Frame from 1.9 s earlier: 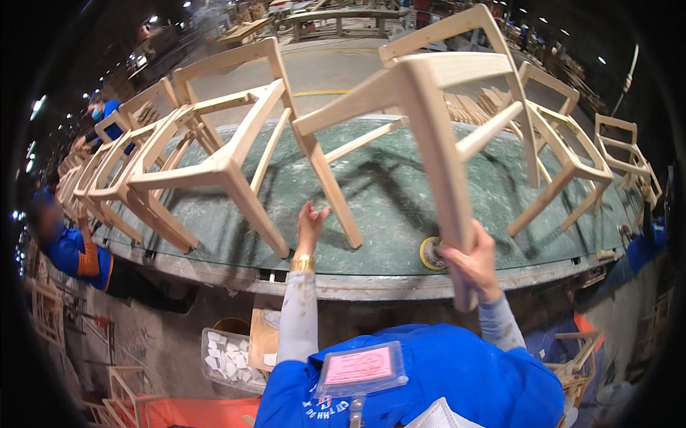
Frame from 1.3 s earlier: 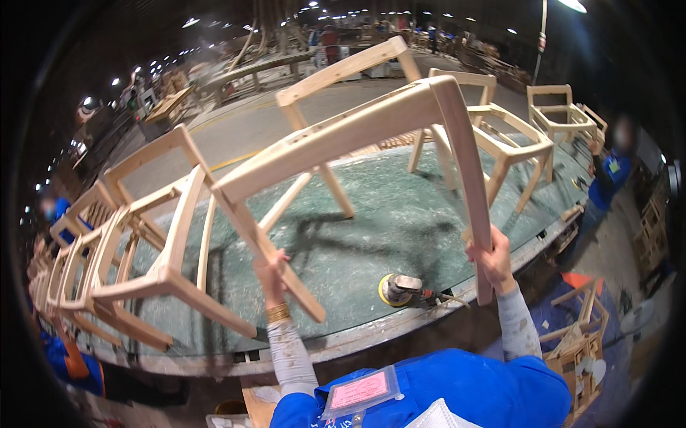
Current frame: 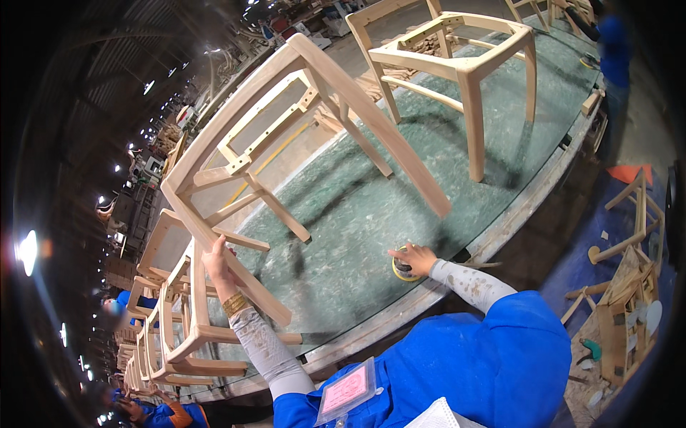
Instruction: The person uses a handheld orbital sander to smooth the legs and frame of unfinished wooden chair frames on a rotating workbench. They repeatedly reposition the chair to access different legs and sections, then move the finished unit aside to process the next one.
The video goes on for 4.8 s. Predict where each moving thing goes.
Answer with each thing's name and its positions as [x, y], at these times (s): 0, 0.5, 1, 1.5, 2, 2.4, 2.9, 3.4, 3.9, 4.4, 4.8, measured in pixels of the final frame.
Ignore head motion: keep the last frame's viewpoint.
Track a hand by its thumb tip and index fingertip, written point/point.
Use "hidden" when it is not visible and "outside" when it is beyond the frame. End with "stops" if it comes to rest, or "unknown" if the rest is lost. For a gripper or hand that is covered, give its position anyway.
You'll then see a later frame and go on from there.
unfinished wooden chair frame: [289, 150] [289, 151] [288, 150] [288, 151] [288, 150] [291, 149] [290, 148] [287, 148] [282, 134] [266, 149] [260, 172]
orbital sander with yellow pad: [406, 263] [430, 251] [453, 199] [457, 202] [454, 198] [464, 210] [460, 200] [462, 198] [463, 190] [477, 246] [401, 300]
left hand: [221, 234]/[219, 237] [214, 221]/[214, 225] [214, 227]/[213, 229] [216, 229]/[212, 232] [216, 231]/[214, 235] [216, 232]/[215, 236] [216, 230]/[215, 233] [214, 227]/[214, 229] [217, 227]/[217, 229] [212, 226]/[227, 226] [209, 226]/[223, 219]
right hand: [411, 269]/[389, 251] [439, 276]/[441, 233] [463, 217]/[465, 177] [466, 220]/[470, 179] [464, 218]/[464, 177] [470, 227]/[472, 187] [468, 214]/[472, 174] [469, 210]/[473, 169] [472, 205]/[478, 160] [496, 248]/[502, 203] [430, 294]/[430, 253]

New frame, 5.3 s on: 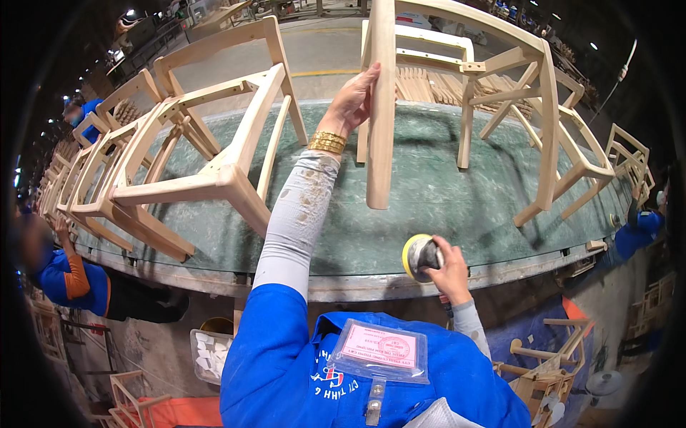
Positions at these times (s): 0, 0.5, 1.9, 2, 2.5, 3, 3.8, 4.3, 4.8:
unfinished wooden chair frame: [450, 86] [432, 85] [422, 83] [423, 82] [421, 79] [412, 74] [374, 54] [349, 64] [347, 68]
orbital sander with yellow pad: [423, 257] [385, 206] [376, 208] [378, 197] [379, 239] [388, 261] [393, 261] [436, 80] [417, 9]
left hand: [374, 62]/[389, 76] [388, 69]/[397, 78] [392, 81]/[400, 90] [391, 79]/[400, 89] [390, 80]/[399, 86] [392, 78]/[402, 84] [393, 130]/[402, 105] [412, 175]/[407, 147] [414, 186]/[404, 157]
right hand: [425, 270]/[436, 237] [402, 239]/[390, 196] [394, 245]/[386, 195] [396, 235]/[389, 182] [392, 272]/[390, 224] [400, 287]/[410, 241] [401, 270]/[410, 239] [458, 99]/[472, 50] [429, 11]/outside

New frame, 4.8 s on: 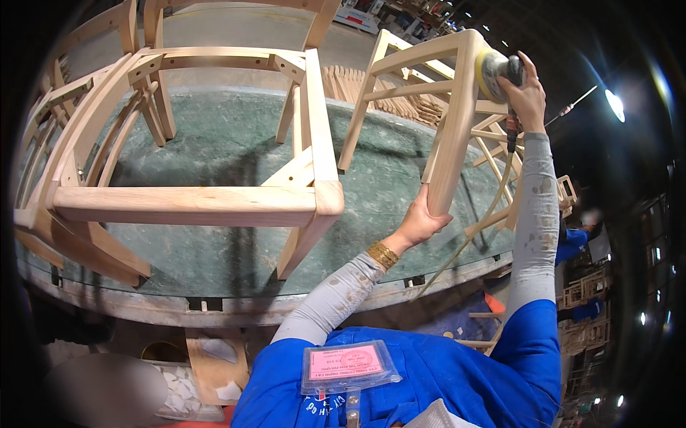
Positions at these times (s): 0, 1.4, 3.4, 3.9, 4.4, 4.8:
unfinished wooden chair frame: [439, 102] [450, 139] [451, 158] stops
orbital sander with yellow pad: [498, 75] [354, 256] stops
unfinished wooden chair frame: [209, 128] [209, 128] [209, 128] [215, 136] [234, 144] [234, 117]
left hand: [450, 214]/[440, 186] [413, 243]/[404, 236] [324, 270]/[317, 268] [327, 265]/[309, 261] [257, 323]/[224, 316] [186, 268]/[187, 254]
right hand: [501, 78]/[520, 52] [505, 223]/[510, 224] [523, 256]/[519, 236] [353, 164]/[326, 174] [366, 145]/[346, 152] [360, 237]/[353, 218]

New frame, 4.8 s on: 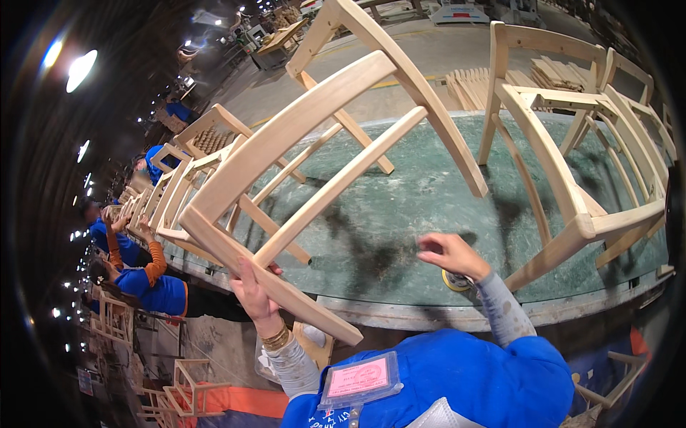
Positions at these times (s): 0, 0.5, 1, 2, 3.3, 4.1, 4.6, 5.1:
unfinished wooden chair frame: [563, 150] [563, 150] [563, 150] [592, 137] stops
orbital sander with yellow pad: [458, 278] [458, 278] [458, 278] [458, 278] [459, 271] [406, 111] [440, 75] [440, 60]
unfinished wooden chair frame: [316, 166] [322, 176] [319, 174] [301, 170] [364, 111] [362, 132] [339, 131] [336, 129]
left hand: [238, 259]/[249, 254] [239, 278]/[250, 271] [223, 279]/[225, 268] [231, 247]/[230, 239] [239, 147]/[257, 158] [238, 191]/[258, 195] [236, 207]/[251, 207] [235, 208]/[249, 206]
right hand: [422, 256]/[423, 237] [450, 257]/[467, 231] [452, 178]/[453, 178] [527, 133]/[527, 133] [456, 259]/[467, 239] [422, 148]/[439, 80] [436, 96]/[440, 39] [434, 87]/[444, 28]

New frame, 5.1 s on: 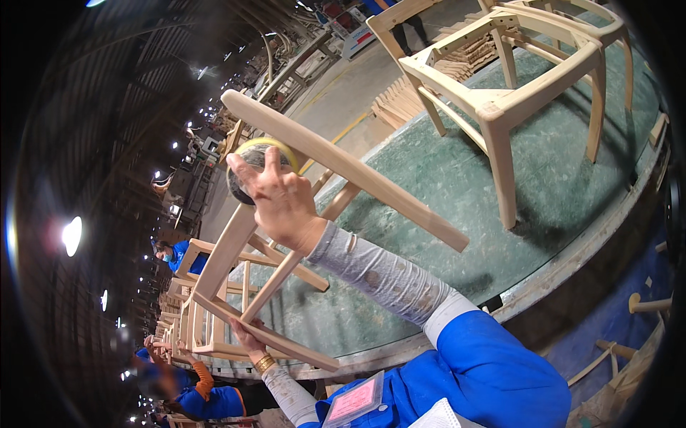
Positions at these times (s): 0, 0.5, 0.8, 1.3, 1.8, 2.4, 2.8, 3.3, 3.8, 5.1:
orbital sander with yellow pad: [260, 171] [246, 231] [240, 226] [303, 206] [291, 256] [368, 268] [444, 255] [425, 293] [436, 291] [441, 293]
unfinished wooden chair frame: [289, 219] [294, 211] [297, 214] [271, 229] [262, 225] [285, 213] [282, 205] [279, 211] [256, 233] [271, 241]
left hand: [227, 319]/[239, 314] [229, 319]/[240, 313] [231, 316]/[241, 312] [232, 305]/[246, 304] [218, 290]/[238, 283] [229, 288]/[235, 284] [222, 286]/[232, 285] [225, 293]/[228, 285] [230, 280]/[238, 271] [294, 284]/[300, 282]
right hand: [268, 194]/[238, 155] [259, 242]/[228, 207] [252, 233]/[221, 207] [324, 204]/[301, 160] [321, 255]/[293, 220] [388, 279]/[380, 246] [453, 268]/[460, 231] [439, 296]/[433, 267] [446, 289]/[439, 265] [327, 348]/[332, 325]

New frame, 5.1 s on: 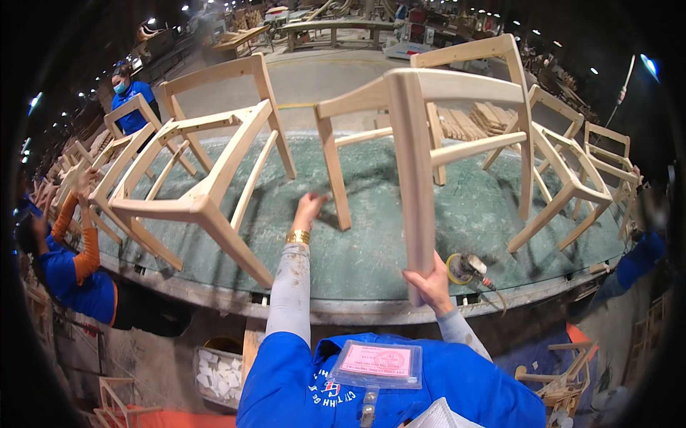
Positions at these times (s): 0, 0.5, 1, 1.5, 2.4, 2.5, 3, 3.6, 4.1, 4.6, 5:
orbital sander with yellow pad: [465, 269] [465, 269] [465, 269] [462, 265] [552, 178] [549, 176] [546, 176] [548, 176] [547, 192] [512, 233] [451, 203]
unfinished wooden chair frame: [429, 134] [441, 124] [446, 105] [426, 108] [433, 108] [437, 109] [434, 110] [436, 113] [440, 112] [429, 104] [413, 103]
left hand: [323, 191]/[323, 194] [357, 185]/[353, 189] [338, 144]/[328, 136] [328, 125]/[321, 123] [338, 136]/[328, 132] [338, 139]/[327, 133] [339, 152]/[327, 140] [340, 156]/[327, 141] [347, 155]/[335, 142] [340, 185]/[358, 194] [344, 189]/[363, 192]
right hand: [404, 273]/[413, 250] [476, 278]/[487, 267] [522, 188]/[508, 192] [455, 272]/[467, 251] [535, 196]/[557, 172] [535, 190]/[556, 166] [537, 194]/[554, 168] [537, 194]/[556, 169] [537, 207]/[557, 185] [511, 247]/[532, 218] [460, 219]/[482, 178]

